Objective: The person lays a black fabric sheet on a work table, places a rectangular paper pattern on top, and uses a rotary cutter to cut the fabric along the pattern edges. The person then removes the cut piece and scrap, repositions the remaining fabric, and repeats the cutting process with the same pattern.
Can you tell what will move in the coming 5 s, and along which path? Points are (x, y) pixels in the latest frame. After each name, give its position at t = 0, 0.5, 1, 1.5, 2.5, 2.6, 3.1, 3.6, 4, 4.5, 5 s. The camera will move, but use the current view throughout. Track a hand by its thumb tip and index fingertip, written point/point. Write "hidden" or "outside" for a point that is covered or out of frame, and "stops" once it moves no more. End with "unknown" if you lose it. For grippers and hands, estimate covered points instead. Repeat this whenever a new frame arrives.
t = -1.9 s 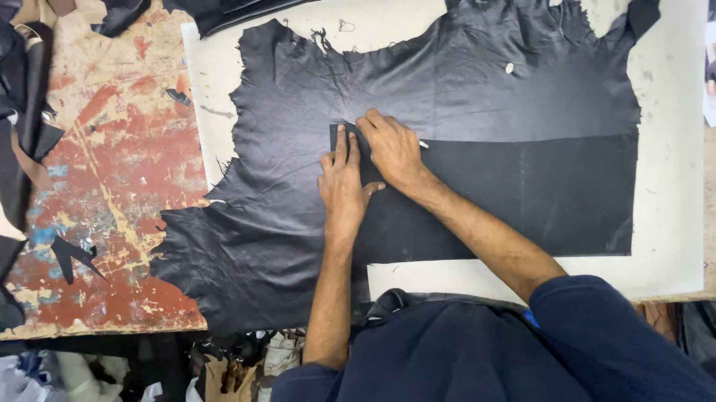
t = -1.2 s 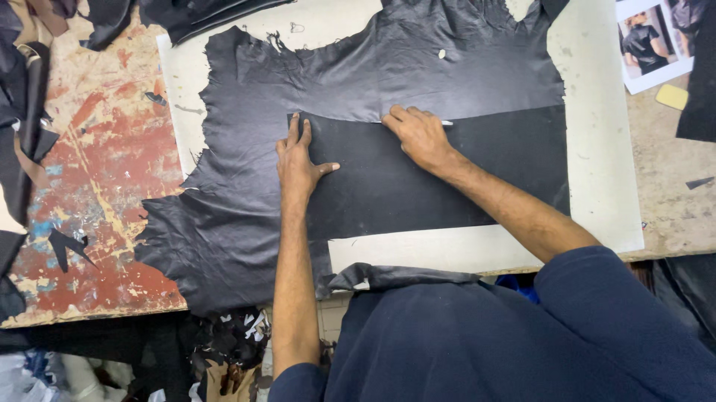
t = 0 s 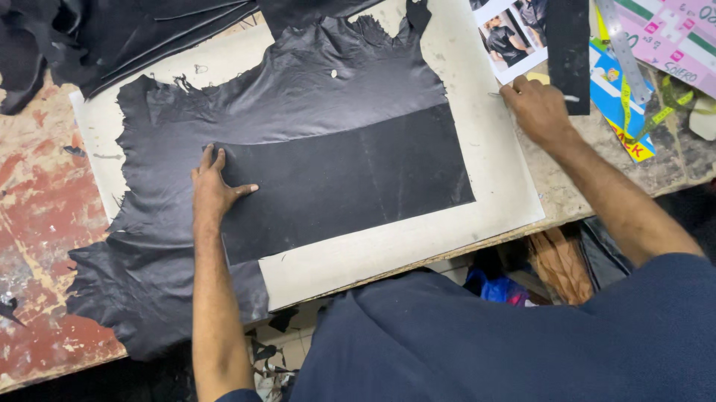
teal utility knife: (548, 96) (344, 251) (236, 190) (241, 186) (230, 188) (275, 213) (410, 217) (407, 212) (408, 209) (365, 238) (243, 186)
left hand: (255, 192)/(221, 150) (255, 136)/(253, 136) (276, 155)/(289, 146) (289, 163)/(303, 151) (288, 161)/(294, 150) (281, 157)/(284, 145) (247, 157)/(259, 152) (262, 197)/(247, 153) (263, 195)/(249, 148) (270, 199)/(256, 149) (298, 150)/(285, 137)
right hand: (517, 96)/(505, 88) (343, 259)/(345, 237) (235, 185)/(249, 167) (243, 178)/(259, 168) (229, 204)/(243, 183) (277, 220)/(287, 202) (400, 216)/(420, 203) (396, 212)/(418, 197) (397, 209)/(418, 195) (369, 248)/(373, 231) (250, 195)/(252, 182)

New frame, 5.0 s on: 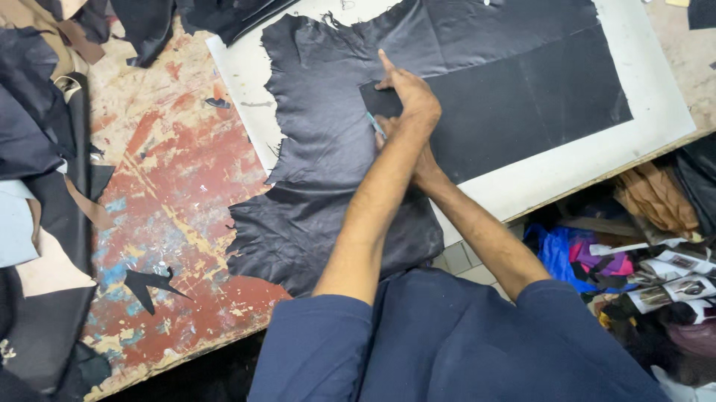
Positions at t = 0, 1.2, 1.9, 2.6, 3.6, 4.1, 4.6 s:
teal utility knife: (376, 126) (401, 190) (636, 124) (679, 72) stops
wide black pattern panel with matching cut layer: (509, 106) (509, 106) (509, 106) (483, 115) (450, 132) (519, 124) (74, 109)
left hand: (409, 92)/(392, 79) (404, 107)/(394, 88) (382, 101)/(366, 69) (360, 106)/(350, 93) (332, 74)/(331, 56) (337, 67)/(326, 45) (336, 62)/(324, 47)
right hand: (380, 136)/(381, 123) (404, 202)/(401, 184) (623, 128)/(635, 116) (578, 94)/(585, 95) (503, 136)/(493, 136) (528, 88)/(499, 102) (105, 39)/(95, 44)

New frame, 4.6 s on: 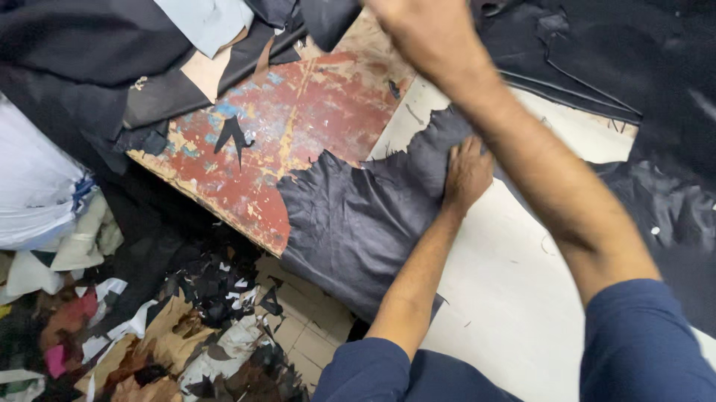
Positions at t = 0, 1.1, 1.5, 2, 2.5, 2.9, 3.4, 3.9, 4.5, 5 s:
wide black pattern panel with matching cut layer: (331, 18) (360, 84) stops
narrow pointed black pattern strip: outside outside outside outside outside (693, 273) (658, 254) (654, 259) (648, 268) (647, 266)
ragged black leather hide: (447, 140) (525, 163) (531, 175) (510, 159) stops
left hand: (497, 157)/(501, 140) (541, 192)/(543, 158) (596, 203)/(581, 167) outside (529, 204)/(523, 164) (472, 156)/(469, 126) (549, 230)/(533, 203) (540, 234)/(518, 207) (531, 236)/(521, 220) (527, 231)/(521, 216)
right hand: (391, 3)/(383, 1) (712, 324)/outside (703, 314)/(710, 320) outside unknown

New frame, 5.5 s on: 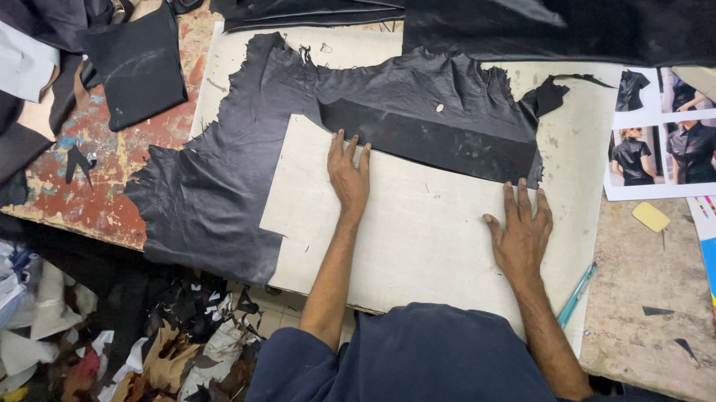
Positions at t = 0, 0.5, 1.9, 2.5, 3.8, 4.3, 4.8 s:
left hand: (369, 149)/(357, 138) (375, 150)/(354, 139) (383, 145)/(359, 132) (390, 149)/(369, 133) (388, 157)/(373, 140) (385, 157)/(370, 142) (375, 155)/(363, 142)
right hand: (485, 218)/(509, 188) (488, 217)/(511, 187) (486, 216)/(515, 184) (498, 215)/(523, 186) (510, 216)/(540, 192) (511, 215)/(535, 196) (499, 219)/(524, 197)

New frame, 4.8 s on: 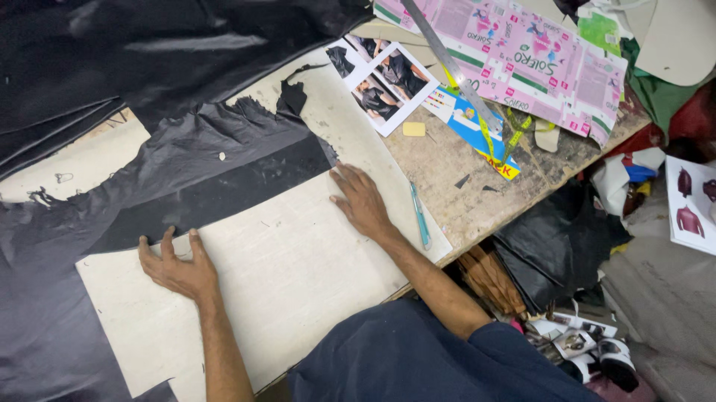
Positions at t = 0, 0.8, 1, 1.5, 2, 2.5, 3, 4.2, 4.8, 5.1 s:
narrow pointed black pattern strip: (218, 195) (218, 195) (218, 195) (218, 195) (150, 175) (181, 195) (213, 188) (210, 195) (202, 200) (202, 200)
left hand: (196, 232)/(174, 230) (167, 273)/(150, 272) (157, 292)/(140, 291) (172, 264)/(155, 261) (178, 235)/(162, 229) (188, 226)/(176, 218) (200, 232)/(180, 222) (198, 235)/(178, 227) (203, 226)/(171, 220) (205, 227)/(173, 221)
right hand: (331, 202)/(332, 174) (417, 260)/(413, 228) (418, 267)/(415, 233) (416, 241)/(412, 219) (195, 214)/(163, 215) (253, 183)/(250, 152) (299, 211)/(307, 171) (306, 212)/(316, 177) stops

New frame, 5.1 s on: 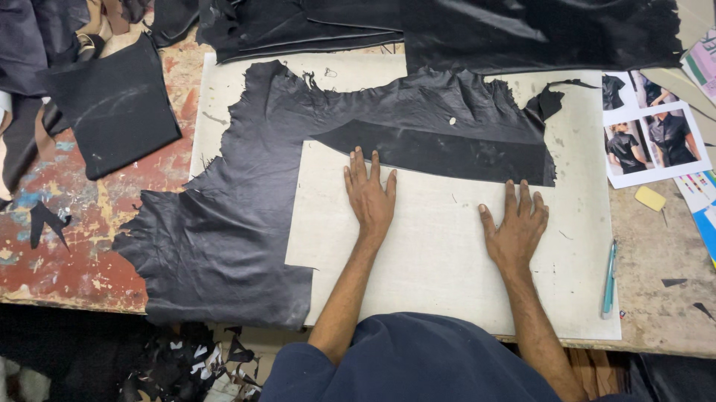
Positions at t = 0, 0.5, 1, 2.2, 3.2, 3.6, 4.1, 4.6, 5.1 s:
teal utility knife: (610, 278) (610, 278) (610, 278) (557, 178) (554, 219) (601, 255) (547, 216) (527, 196) (546, 223)
narrow pointed black pattern strip: (436, 151) (436, 151) (436, 151) (436, 151) (436, 151) (436, 151) (437, 132) stops
left hand: (393, 173)/(374, 154) (392, 170)/(373, 151) (523, 168)/(536, 150) (524, 178)/(539, 151) (520, 177)/(539, 146) (510, 164)/(533, 133) (435, 177)/(433, 148) (381, 269)/(374, 254) (366, 248)/(365, 236)
right hand: (481, 209)/(510, 185) (479, 208)/(509, 183) (479, 210)/(509, 185) (548, 190)/(560, 168) (549, 225)/(546, 203) (598, 265)/(587, 243) (556, 228)/(555, 215) (520, 203)/(509, 186) (494, 145)/(495, 119)

